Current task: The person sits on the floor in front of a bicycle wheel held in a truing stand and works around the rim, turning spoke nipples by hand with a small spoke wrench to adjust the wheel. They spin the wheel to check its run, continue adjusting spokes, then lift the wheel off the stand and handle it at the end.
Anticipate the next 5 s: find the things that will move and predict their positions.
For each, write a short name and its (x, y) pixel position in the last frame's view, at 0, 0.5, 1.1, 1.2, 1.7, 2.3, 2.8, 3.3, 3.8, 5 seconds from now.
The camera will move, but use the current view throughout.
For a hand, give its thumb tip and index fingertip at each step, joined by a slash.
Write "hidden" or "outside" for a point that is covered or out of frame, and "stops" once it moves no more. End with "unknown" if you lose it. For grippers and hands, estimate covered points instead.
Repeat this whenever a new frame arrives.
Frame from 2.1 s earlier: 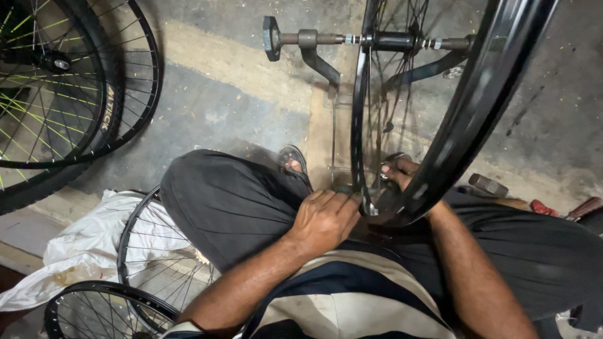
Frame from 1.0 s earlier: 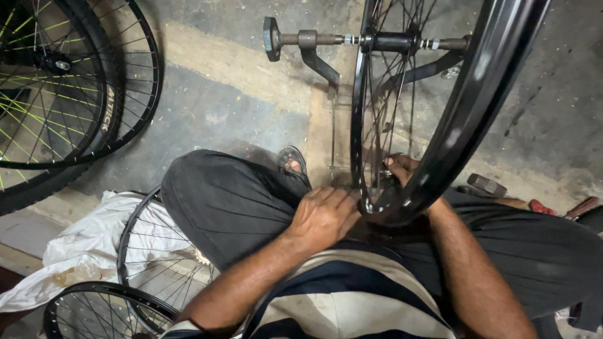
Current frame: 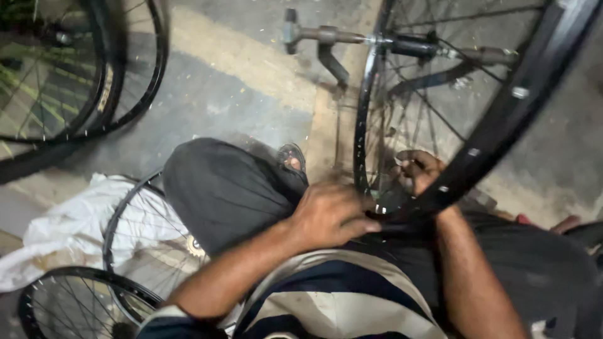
black spoked bicycle wheel: (413, 47) (443, 39) (444, 39) (444, 38) (441, 39) (445, 36) (445, 35) (421, 44) (408, 46) (403, 46)
small round metal spoke wrench: (399, 166) (393, 157) (391, 164) (388, 165) (392, 162) (390, 166) (384, 167) (372, 161) (387, 168) (392, 167)
left hand: (372, 229)/(368, 206) (396, 144)/(389, 117) (401, 151)/(396, 128) (401, 150)/(396, 132) (400, 150)/(391, 121) (396, 144)/(390, 115) (397, 142)/(389, 114) (374, 135)/(366, 112) (391, 215)/(381, 203) (360, 222)/(360, 206)
right hand: (407, 163)/(405, 160) (397, 160)/(396, 149) (386, 168)/(383, 153) (381, 172)/(379, 156) (392, 160)/(385, 155) (392, 176)/(393, 163) (383, 179)/(392, 168) (374, 167)/(375, 158) (393, 173)/(398, 164) (390, 184)/(395, 169)

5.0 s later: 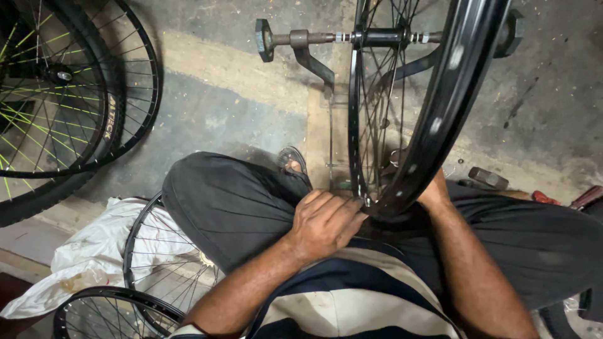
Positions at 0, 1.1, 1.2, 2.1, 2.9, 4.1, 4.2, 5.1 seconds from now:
black spoked bicycle wheel: (382, 38) (411, 26) (420, 25) (425, 21) (420, 26) (387, 37) (380, 38) (382, 37)
small round metal spoke wrench: (396, 158) (393, 149) (388, 150) (390, 159) (386, 154) (376, 148) (379, 148) (400, 150)
left hand: (362, 217)/(360, 201) (370, 127)/(369, 113) (382, 131)/(380, 117) (393, 158)/(383, 145) (383, 130)/(381, 121) (364, 138)/(359, 132) (381, 177)/(380, 160) (357, 209)/(355, 193)
right hand: (395, 175)/(399, 159) (397, 152)/(397, 138) (397, 150)/(393, 137) (406, 165)/(403, 151) (387, 156)/(383, 145) (373, 152)/(373, 142) (379, 150)/(390, 146) (406, 159)/(410, 151)

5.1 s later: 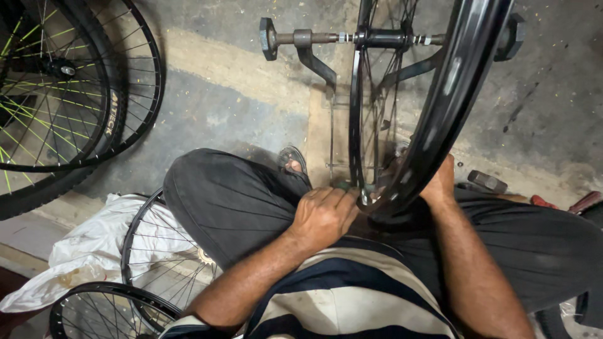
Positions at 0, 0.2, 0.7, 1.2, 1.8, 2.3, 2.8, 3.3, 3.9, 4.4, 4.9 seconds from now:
left hand: (357, 210)/(355, 193) (357, 211)/(356, 195) (391, 7)/outside (323, 155)/(322, 155) (325, 150)/(320, 149) (356, 218)/(347, 197) (367, 222)/(358, 203) (359, 215)/(356, 200) (364, 214)/(356, 198) (360, 217)/(358, 200) (363, 115)/(354, 100)
right hand: (406, 161)/(410, 153) (405, 162)/(409, 156) (404, 156)/(409, 150) (406, 158)/(410, 151) (403, 151)/(403, 140) (404, 152)/(405, 137) (413, 142)/(406, 133) (415, 143)/(408, 139) (412, 146)/(410, 137) (403, 151)/(406, 140) (403, 154)/(400, 137)

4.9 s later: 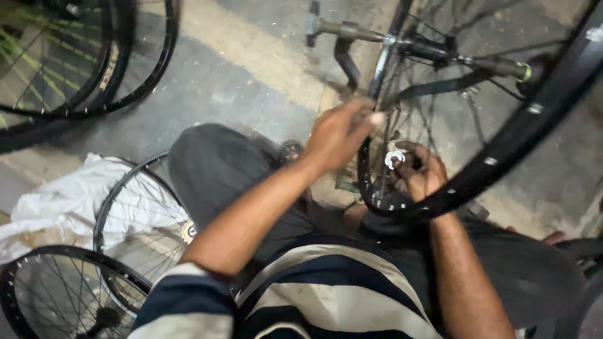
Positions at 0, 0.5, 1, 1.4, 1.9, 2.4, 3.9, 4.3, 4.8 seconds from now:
black spoked bicycle wheel: (424, 50) (450, 51) (451, 50) (445, 51) (426, 54) (402, 54) (410, 55) (410, 55) (432, 49)
small round metal spoke wrench: (395, 159) (388, 173) (383, 170) (379, 172) (385, 161) (359, 156) (362, 159) (365, 160) (386, 149)
left hand: (377, 120)/(369, 105) (405, 142)/(392, 110) (406, 140)/(392, 107) (400, 143)/(391, 113) (386, 145)/(381, 120) (364, 146)/(367, 126) (372, 147)/(370, 124) (372, 147)/(370, 122) (411, 206)/(409, 176)
right hand: (400, 167)/(400, 149) (387, 175)/(391, 163) (388, 171)/(384, 160) (391, 175)/(387, 162) (393, 163)/(390, 150) (350, 163)/(358, 154) (352, 170)/(364, 156) (358, 168)/(358, 152) (388, 155)/(391, 148)

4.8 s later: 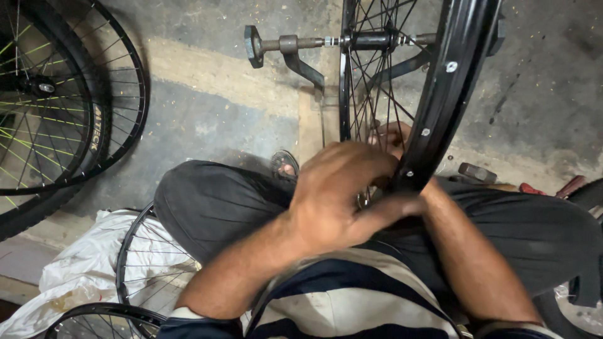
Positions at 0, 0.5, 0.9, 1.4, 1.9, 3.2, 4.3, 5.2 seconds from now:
small round metal spoke wrench: (375, 137) (381, 140) (385, 141) (390, 143) stops
left hand: (394, 198)/(382, 169) (351, 214)/(346, 196) (352, 212)/(350, 196) (341, 155)/(341, 142) (349, 193)/(367, 173) (319, 169)/(318, 162) (357, 215)/(349, 196) (355, 207)/(351, 193)
right hand: (378, 143)/(380, 135) (393, 137)/(399, 134) (395, 140)/(402, 136) (395, 141)/(401, 131) (391, 145)/(388, 142) (393, 153)/(387, 148) (394, 149)/(388, 147) (394, 145)/(386, 145)

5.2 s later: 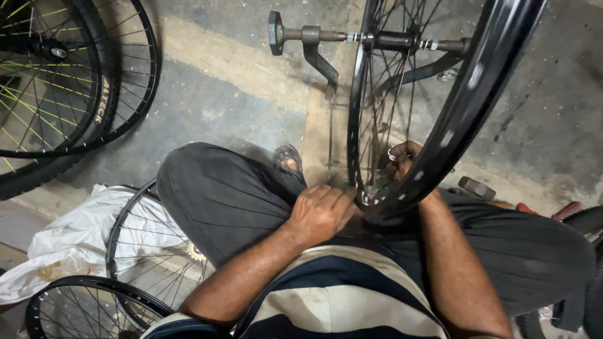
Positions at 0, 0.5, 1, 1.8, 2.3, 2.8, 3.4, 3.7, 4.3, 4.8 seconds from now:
black spoked bicycle wheel: (392, 41) (398, 40) (421, 39) (427, 39) (421, 39) (428, 38) (415, 42) (395, 46) (385, 48) (387, 48)
small round metal spoke wrench: (394, 153) (398, 150) (382, 169) (381, 168) (386, 164) (382, 162) (370, 162) (362, 156) (356, 155) (365, 145)
left hand: (354, 208)/(352, 193) (361, 213)/(354, 189) (391, 144)/(374, 111) (394, 145)/(378, 113) (391, 147)/(377, 113) (378, 140)/(385, 131) (374, 129)/(369, 110) (364, 141)/(361, 116) (356, 140)/(353, 113) (359, 132)/(351, 107)
right hand: (398, 152)/(390, 151) (403, 148)/(401, 144) (389, 169)/(386, 163) (384, 174)/(382, 165) (397, 160)/(391, 149) (379, 158)/(378, 151) (377, 165)/(370, 152) (355, 167)/(367, 157) (353, 163)/(359, 149) (366, 151)/(364, 140)

